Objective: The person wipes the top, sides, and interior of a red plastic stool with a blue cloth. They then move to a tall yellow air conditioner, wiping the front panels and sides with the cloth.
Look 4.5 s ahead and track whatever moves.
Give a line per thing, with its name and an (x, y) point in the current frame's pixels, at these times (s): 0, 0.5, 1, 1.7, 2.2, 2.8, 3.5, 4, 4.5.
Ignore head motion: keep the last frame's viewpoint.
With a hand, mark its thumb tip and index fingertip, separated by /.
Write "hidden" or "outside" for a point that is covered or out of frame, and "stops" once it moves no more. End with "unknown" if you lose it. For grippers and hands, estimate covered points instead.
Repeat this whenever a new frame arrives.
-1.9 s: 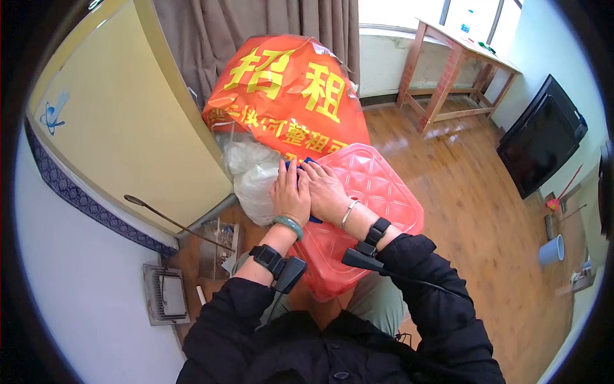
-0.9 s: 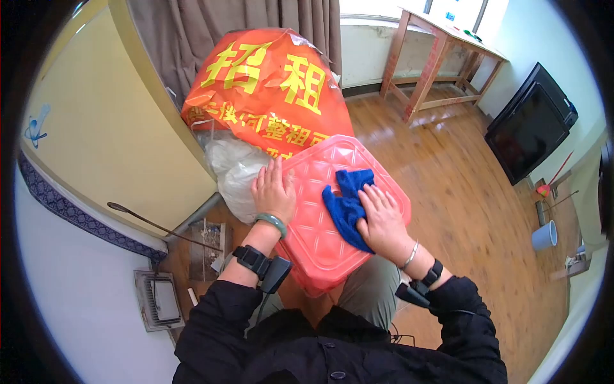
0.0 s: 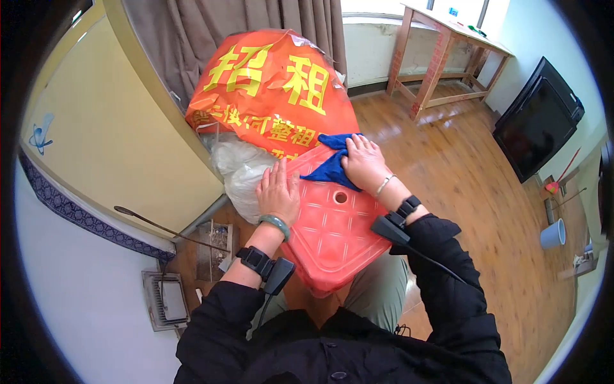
blue cloth: (337, 161) (296, 187) (323, 232) (360, 179) (299, 208) (370, 208) (363, 182) (361, 177) (357, 172)
right hand: (345, 157)/(350, 139) (294, 195)/(291, 173) (339, 247)/(332, 219) (368, 177)/(373, 157) (298, 209)/(299, 184) (383, 215)/(385, 191) (372, 182)/(379, 160) (370, 173)/(377, 155) (366, 168)/(374, 152)

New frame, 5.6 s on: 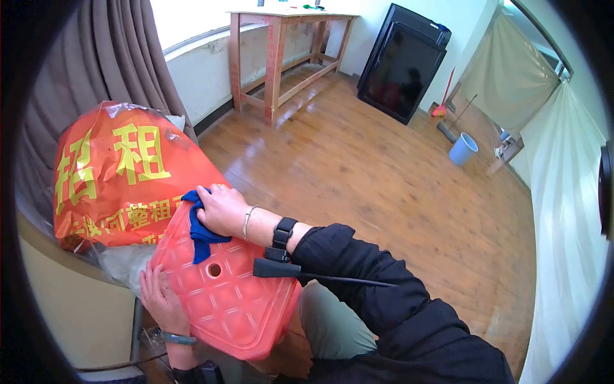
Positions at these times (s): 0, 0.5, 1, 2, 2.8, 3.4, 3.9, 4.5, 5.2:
blue cloth: (200, 226) (199, 227) (200, 227) (198, 216) (317, 263) (448, 342) (449, 287) (479, 265) (474, 290)
right hand: (202, 211)/(204, 190) (201, 209)/(203, 191) (201, 213)/(201, 194) (202, 212)/(196, 186) (330, 269)/(332, 263) (447, 344)/(446, 343) (455, 278)/(451, 279) (463, 245)/(457, 260) (467, 273)/(468, 295)

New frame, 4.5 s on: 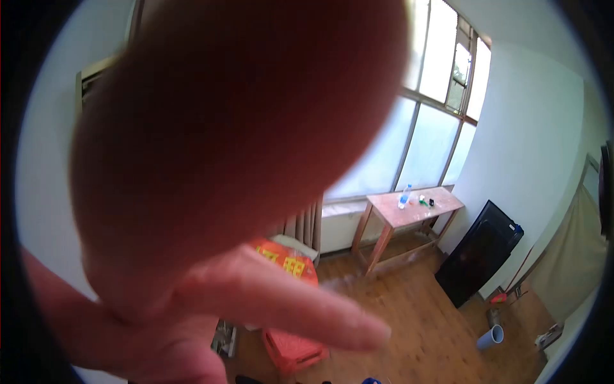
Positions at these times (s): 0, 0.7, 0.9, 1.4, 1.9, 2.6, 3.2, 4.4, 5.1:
blue cloth: (371, 381) outside outside (358, 375) (319, 338) (171, 223) (170, 148) (93, 178) (116, 163)
right hand: (368, 369)/(365, 374) (368, 383)/outside (368, 381)/outside (361, 367)/(359, 369) (321, 330)/(318, 329) (174, 213)/(177, 213) (166, 148)/(174, 140) (90, 187)/(93, 180) (113, 170)/(118, 158)

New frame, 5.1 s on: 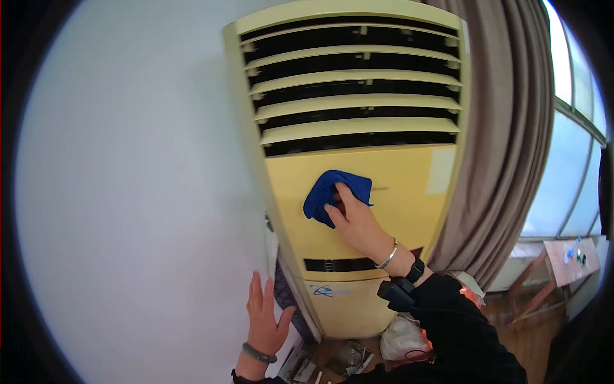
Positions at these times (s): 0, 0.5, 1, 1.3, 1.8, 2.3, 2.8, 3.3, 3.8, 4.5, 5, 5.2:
blue cloth: (335, 195) (454, 182) (428, 255) (415, 273) (398, 252) (344, 242) (312, 268) (314, 288) (296, 234) (398, 264) (429, 260) (416, 278)
left hand: (289, 309)/(268, 279) (431, 223)/(438, 195) (402, 275)/(409, 260) (398, 296)/(405, 279) (389, 273)/(383, 256) (319, 253)/(319, 239) (294, 278)/(291, 265) (305, 296)/(299, 288) (283, 238)/(276, 228) (384, 271)/(384, 263) (417, 268)/(420, 262) (408, 283)/(412, 277)
right hand: (329, 209)/(336, 186) (448, 190)/(456, 173) (421, 261)/(427, 258) (410, 276)/(415, 273) (397, 258)/(396, 254) (349, 255)/(348, 244) (317, 280)/(316, 270) (317, 301)/(316, 290) (298, 255)/(298, 233) (394, 276)/(399, 263) (422, 268)/(428, 261) (409, 284)/(414, 280)

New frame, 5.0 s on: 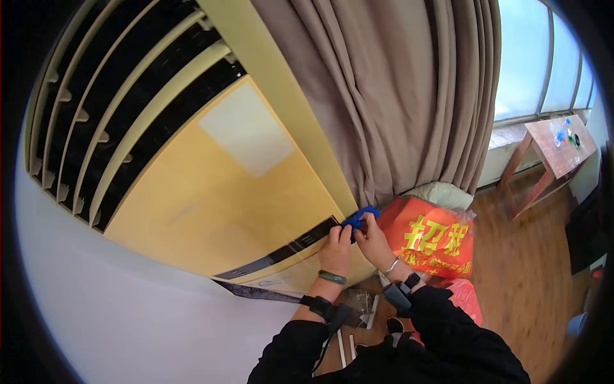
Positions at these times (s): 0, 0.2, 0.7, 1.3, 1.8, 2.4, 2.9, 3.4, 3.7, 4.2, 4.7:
blue cloth: (361, 219) (361, 235) (336, 262) (280, 271) (336, 246) (261, 288) (246, 285) (272, 289) (276, 289) (289, 294) (299, 295)
left hand: (347, 236)/(347, 227) (350, 249)/(352, 240) (330, 268)/(331, 262) (285, 276)/(284, 270) (343, 259)/(341, 246) (270, 300)/(259, 289) (244, 291)/(235, 283) (269, 293)/(259, 287) (273, 293)/(263, 287) (286, 297)/(276, 292) (299, 296)/(289, 294)
right hand: (356, 232)/(361, 219) (356, 243)/(361, 235) (332, 268)/(338, 264) (290, 273)/(287, 275) (347, 246)/(344, 241) (275, 287)/(273, 287) (253, 297)/(251, 287) (280, 301)/(272, 290) (283, 302)/(275, 291) (297, 303)/(288, 294) (310, 301)/(301, 295)

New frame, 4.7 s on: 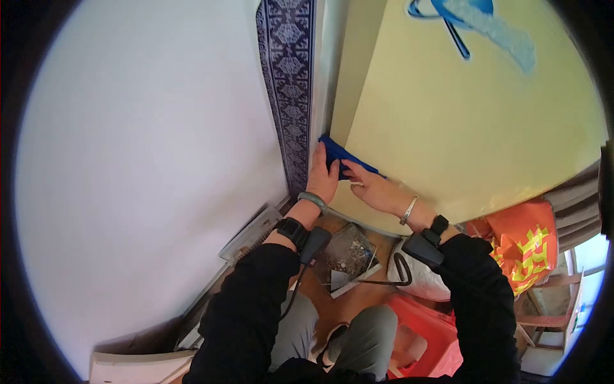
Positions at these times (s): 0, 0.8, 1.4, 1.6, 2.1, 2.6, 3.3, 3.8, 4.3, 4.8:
blue cloth: (342, 158) (343, 202) (358, 220) (365, 223) (388, 217) (438, 206) (593, 165) (542, 197) (512, 217) (483, 215)
left hand: (336, 161)/(321, 143) (337, 204)/(325, 193) (347, 220)/(348, 215) (354, 221)/(355, 218) (375, 215)/(377, 210) (420, 197)/(426, 196) (579, 190)/(597, 182) (525, 213)/(542, 213) (504, 233)/(515, 219) (500, 210)/(523, 206)
right hand: (354, 188)/(347, 162) (352, 219)/(346, 203) (362, 232)/(359, 218) (366, 234)/(366, 222) (392, 229)/(390, 216) (441, 215)/(440, 200) (585, 176)/(589, 162) (533, 203)/(540, 198) (501, 221)/(506, 216) (476, 219)/(486, 216)

